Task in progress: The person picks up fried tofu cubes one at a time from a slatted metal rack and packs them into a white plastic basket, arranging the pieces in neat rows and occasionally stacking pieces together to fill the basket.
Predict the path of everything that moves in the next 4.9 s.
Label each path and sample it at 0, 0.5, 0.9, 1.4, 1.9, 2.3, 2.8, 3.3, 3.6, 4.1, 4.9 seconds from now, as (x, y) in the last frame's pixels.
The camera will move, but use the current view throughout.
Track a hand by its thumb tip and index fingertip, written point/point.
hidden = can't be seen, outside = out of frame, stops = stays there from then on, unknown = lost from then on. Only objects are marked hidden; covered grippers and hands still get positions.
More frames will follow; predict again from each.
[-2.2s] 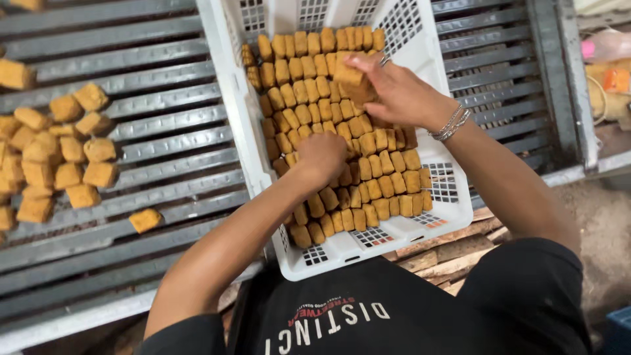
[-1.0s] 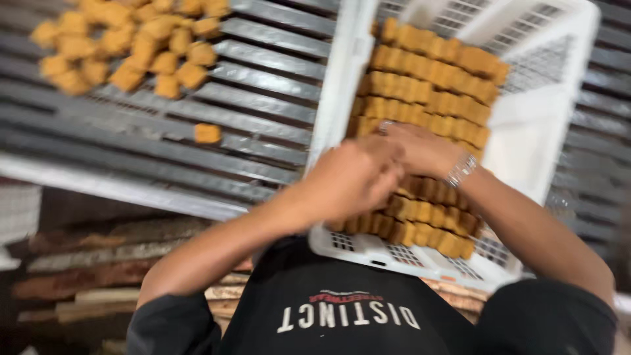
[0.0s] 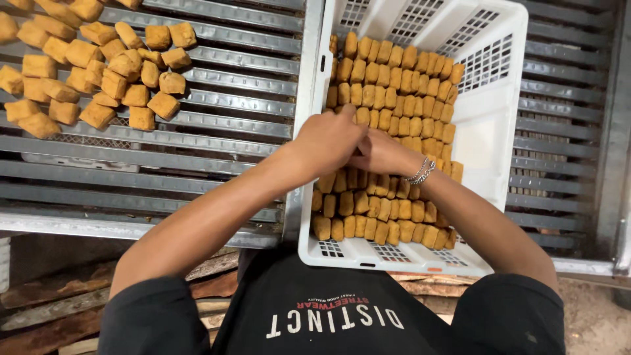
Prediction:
stack of fried tofu cubes: hidden hidden hidden hidden hidden hidden (210, 44) (200, 48) (219, 74) (202, 87) (258, 97)
fried tofu cube: hidden hidden hidden hidden hidden hidden (133, 96) (150, 149) (171, 152) (162, 142) hidden
left hand: (350, 144)/(358, 134) (340, 159)/(342, 152) (334, 163)/(344, 158) (357, 155)/(363, 143) (148, 85)/(138, 65) (198, 127)/(201, 106) (133, 110)/(126, 88) (150, 149)/(156, 136) (172, 156)/(174, 152) (163, 143)/(162, 136) (186, 112)/(184, 102)
right hand: (346, 162)/(341, 138) (352, 162)/(341, 128) (362, 160)/(351, 131) (362, 80)/(359, 63) (212, 75)/(206, 67) (254, 103)/(255, 94) (214, 53)/(210, 31) (211, 68)/(195, 42) (231, 93)/(216, 69) (210, 116)/(190, 83) (261, 137)/(256, 85)

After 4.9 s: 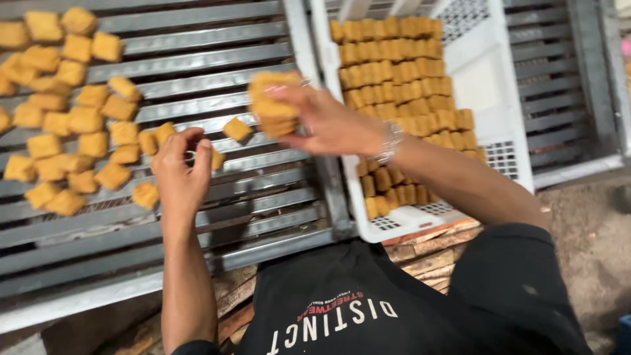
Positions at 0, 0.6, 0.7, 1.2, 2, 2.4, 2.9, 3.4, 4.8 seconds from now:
stack of fried tofu cubes: (275, 104) (421, 87) (417, 89) hidden hidden hidden hidden hidden hidden
left hand: (206, 141)/(201, 132) (421, 89)/(407, 90) (414, 96)/(402, 97) (424, 110)/(412, 109) (190, 128)/(182, 114) (137, 98)/(118, 90) (167, 101)/(143, 79) unknown
right hand: (284, 142)/(274, 92) (445, 107)/(415, 94) (441, 104)/(413, 95) (425, 109)/(414, 93) (263, 110)/(228, 64) (599, 128)/(609, 81) outside outside (249, 116)/(249, 101)

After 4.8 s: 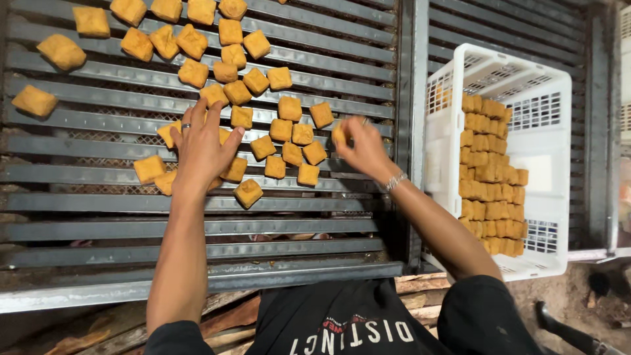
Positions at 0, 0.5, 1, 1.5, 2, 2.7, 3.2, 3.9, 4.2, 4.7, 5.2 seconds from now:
stack of fried tofu cubes: (339, 135) (290, 104) (280, 75) (258, 74) (304, 67) (351, 136) (295, 97) (250, 90) (427, 88) hidden hidden
left hand: (241, 133)/(219, 104) (217, 124)/(198, 101) (206, 122)/(187, 102) (203, 121)/(187, 102) (212, 115)/(202, 99) (350, 135)/(324, 98) (259, 180)/(256, 176) (236, 244)/(235, 241) (304, 203)/(302, 198) (446, 149)/(442, 133) (412, 161)/(402, 157)
right hand: (336, 143)/(341, 131) (299, 120)/(299, 99) (288, 95)/(279, 69) (256, 99)/(260, 56) (297, 101)/(319, 30) (354, 167)/(358, 98) (292, 122)/(301, 68) (250, 125)/(250, 77) (397, 133)/(439, 77) (449, 163)/(420, 149) (442, 155)/(434, 147)

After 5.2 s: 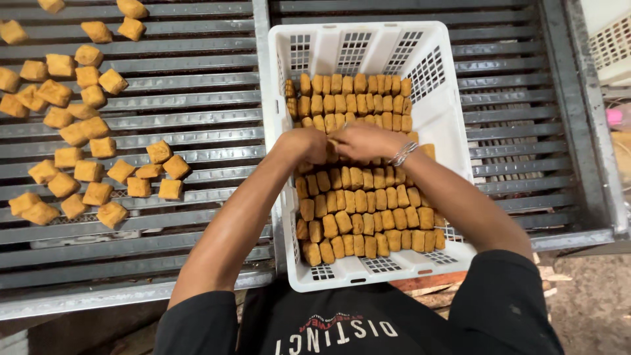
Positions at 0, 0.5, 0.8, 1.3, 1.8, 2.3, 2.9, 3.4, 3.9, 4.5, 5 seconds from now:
stack of fried tofu cubes: hidden hidden hidden (175, 147) (158, 182) (128, 161) (73, 150) (90, 149) (82, 149) (356, 93) (386, 125)
left hand: (322, 160)/(317, 157) (352, 154)/(355, 145) (297, 191)/(301, 177) (74, 177)/(82, 172) (61, 177)/(67, 172) (40, 183)/(47, 178) (29, 185)/(35, 179) (25, 183)/(32, 178) (53, 182)/(56, 176) (232, 150)/(236, 142) (381, 127)/(374, 122)
right hand: (337, 147)/(333, 140) (341, 120)/(336, 112) (216, 124)/(206, 117) (184, 156)/(181, 142) (166, 186)/(152, 170) (137, 174)/(112, 152) (103, 164)/(50, 145) (110, 162)/(65, 140) (100, 174)/(61, 123) (355, 122)/(358, 68) (398, 137)/(389, 133)

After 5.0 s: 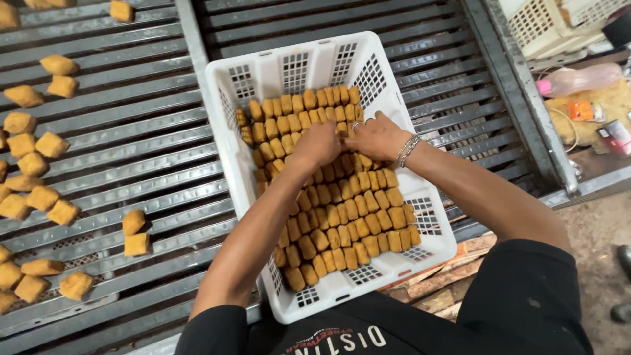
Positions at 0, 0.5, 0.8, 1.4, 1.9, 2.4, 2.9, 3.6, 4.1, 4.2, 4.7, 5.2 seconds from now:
stack of fried tofu cubes: (344, 132) (332, 147) (340, 140) hidden hidden hidden hidden hidden hidden hidden hidden hidden
stack of fried tofu cubes: hidden hidden hidden hidden (147, 216) (52, 198) (42, 185) outside outside outside (205, 174) (318, 127)
left hand: (340, 136)/(332, 131) (329, 152)/(322, 153) (334, 150)/(328, 149) (301, 203)/(299, 193) outside/(8, 295) (25, 294)/(31, 287) outside outside outside outside (216, 200)/(218, 189) (262, 163)/(263, 153)
right hand: (358, 142)/(349, 139) (340, 159)/(333, 147) (350, 146)/(348, 129) (189, 155)/(170, 147) (159, 222)/(144, 210) (61, 210)/(49, 190) (39, 202)/(20, 175) (23, 198)/outside outside outside (224, 202)/(192, 169) (326, 160)/(316, 118)

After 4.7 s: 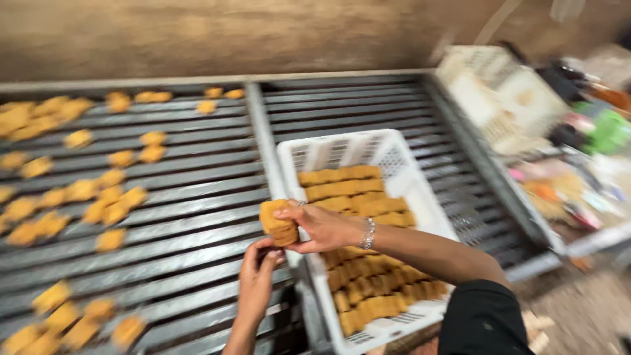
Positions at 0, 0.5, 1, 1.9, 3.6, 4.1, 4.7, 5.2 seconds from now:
stack of fried tofu cubes: (280, 222) (365, 191) (340, 190) hidden hidden hidden hidden hidden
fried tofu cube: (206, 106) (206, 106) hidden hidden (213, 123) hidden hidden hidden
rounded fried tofu piece: (235, 94) (235, 94) hidden hidden (213, 102) hidden hidden hidden
browned fried tofu cube: (214, 93) (214, 93) hidden hidden (204, 109) hidden hidden hidden
left hand: (271, 253)/(271, 243) (312, 221)/(311, 214) (320, 195)/(316, 189) (337, 199)/(328, 207) unknown
right hand: (288, 250)/(277, 214) (368, 219)/(366, 183) (350, 212)/(335, 183) (338, 224)/(328, 216) (210, 114)/(213, 113) (195, 125)/(204, 119) (132, 143)/(137, 128) (180, 112)/(188, 96)

